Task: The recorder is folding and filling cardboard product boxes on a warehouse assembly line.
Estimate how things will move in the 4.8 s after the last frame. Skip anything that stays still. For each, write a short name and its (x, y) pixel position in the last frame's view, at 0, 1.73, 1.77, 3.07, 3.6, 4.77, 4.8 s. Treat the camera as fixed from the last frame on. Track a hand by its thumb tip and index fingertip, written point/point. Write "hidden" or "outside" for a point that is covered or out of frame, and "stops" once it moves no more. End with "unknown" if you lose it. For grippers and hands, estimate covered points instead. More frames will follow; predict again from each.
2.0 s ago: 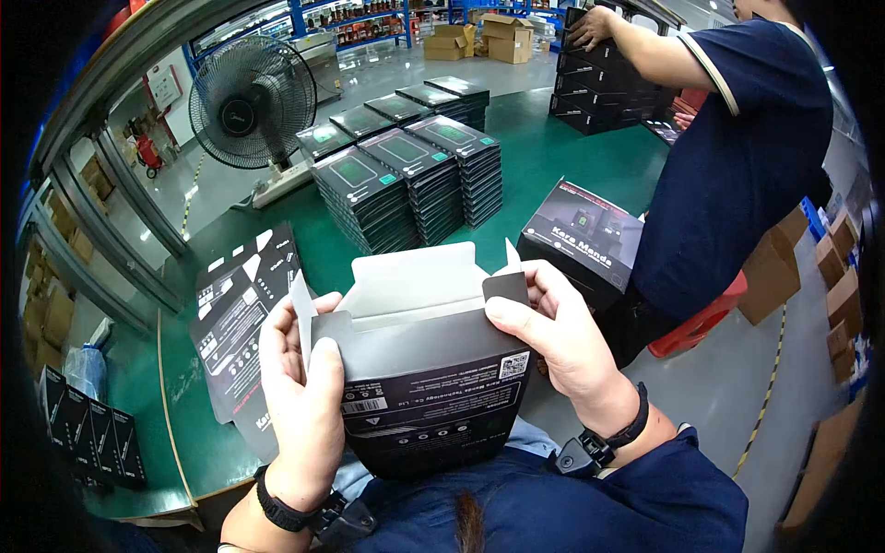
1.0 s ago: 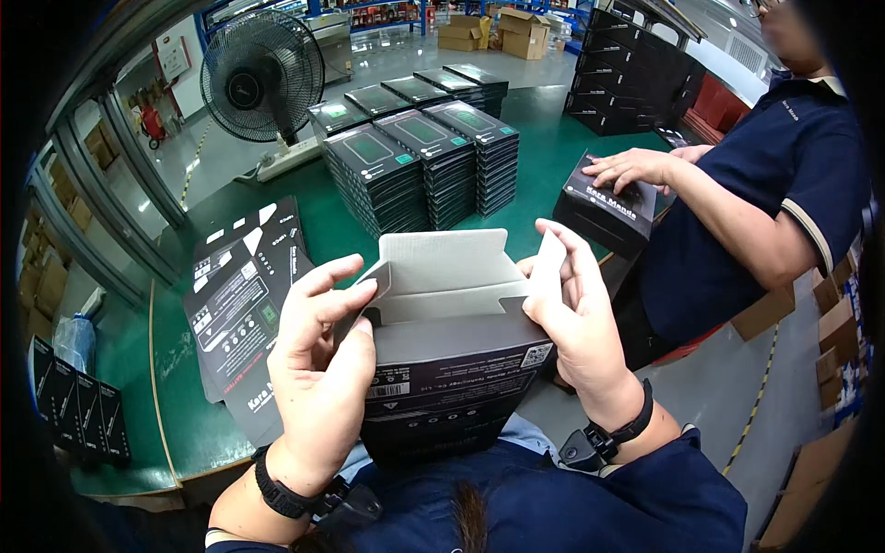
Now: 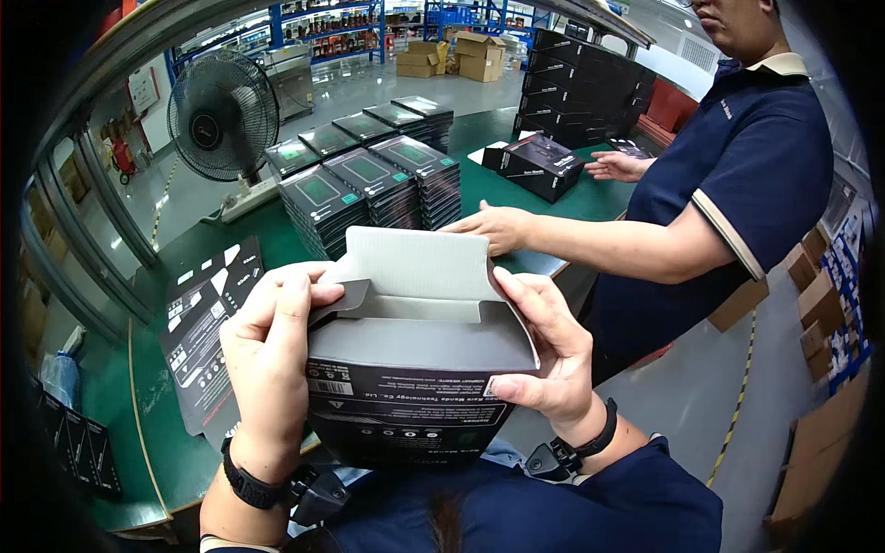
black Kara Manda cardboard box: (412, 357) (410, 360) (412, 357) (439, 405) (444, 413) (536, 439) (536, 439)
left hand: (299, 281)/(334, 286) (291, 268)/(312, 265) (288, 272)/(310, 269) (396, 305)/(407, 280) (425, 330)/(422, 277) (559, 429)/(529, 359) (561, 430)/(528, 358)
right hand: (486, 399)/(498, 278) (524, 345)/(467, 284) (522, 348)/(459, 295) (590, 444)/(470, 401) (472, 416)/(436, 366) (543, 433)/(549, 387) (546, 434)/(546, 387)

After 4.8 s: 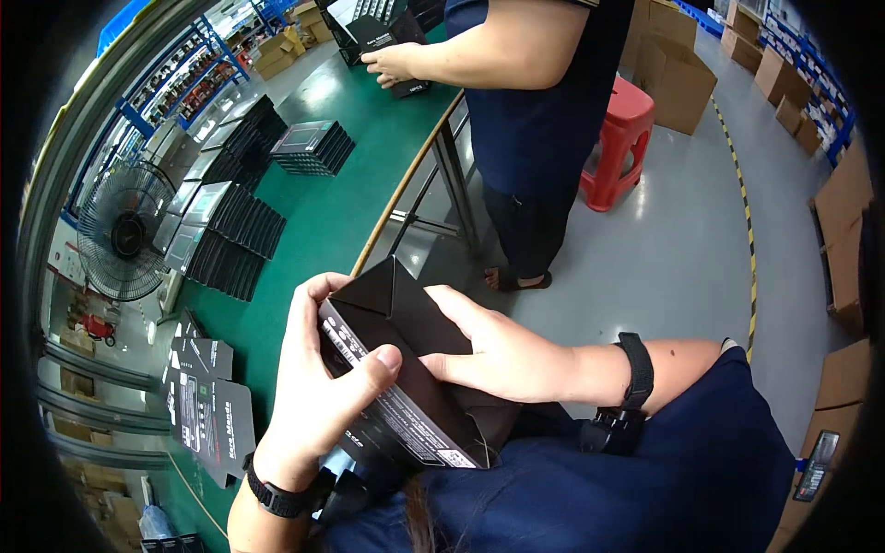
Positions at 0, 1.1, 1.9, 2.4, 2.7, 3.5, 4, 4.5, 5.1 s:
black Kara Manda cardboard box: (408, 366) (305, 160) (290, 166) stops
black Kara Manda cardboard box: (207, 415) (207, 415) (246, 412) (211, 402) (252, 414) (264, 390) (268, 398) (268, 392) (269, 386)
left hand: (399, 352)/(350, 284) (262, 339)/(224, 304) (228, 455)/(213, 465) (184, 476)/(178, 453) (214, 462)/(207, 435) (214, 432)/(211, 413) (211, 419)/(214, 404) (209, 420)/(216, 403) (207, 448)/(223, 404)
right hand: (425, 354)/(414, 297) (353, 219)/(307, 213) (245, 337)/(229, 315) (225, 347)/(233, 343) (204, 334)/(213, 302) (195, 340)/(183, 274) unknown

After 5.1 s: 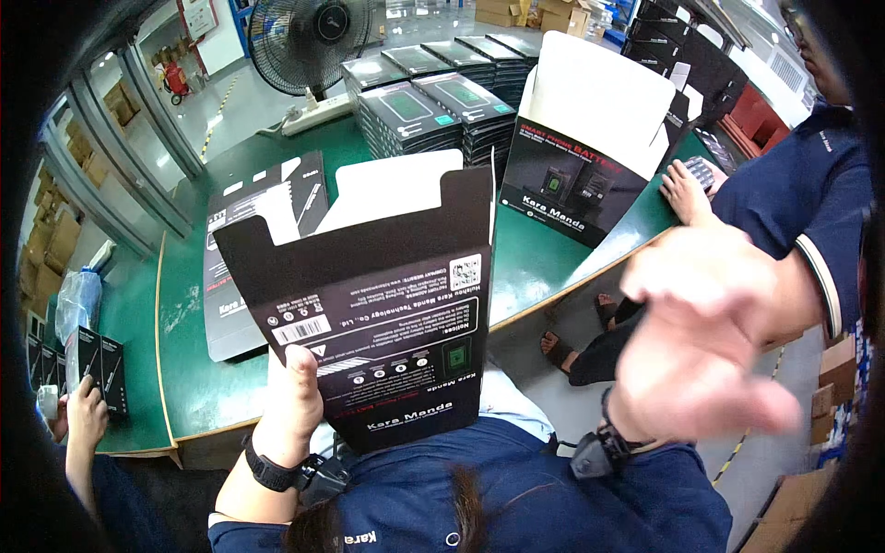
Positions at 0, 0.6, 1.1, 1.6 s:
black Kara Manda cardboard box: (380, 311) (426, 362) (440, 282) (444, 278)
left hand: (295, 352)/(319, 293) (308, 306)/(321, 263) (327, 263)/(320, 210) (358, 268)/(305, 197)
right hand: (731, 478)/(711, 304) (497, 298)/(490, 237) (578, 191)/(511, 200) (529, 215)/(528, 192)

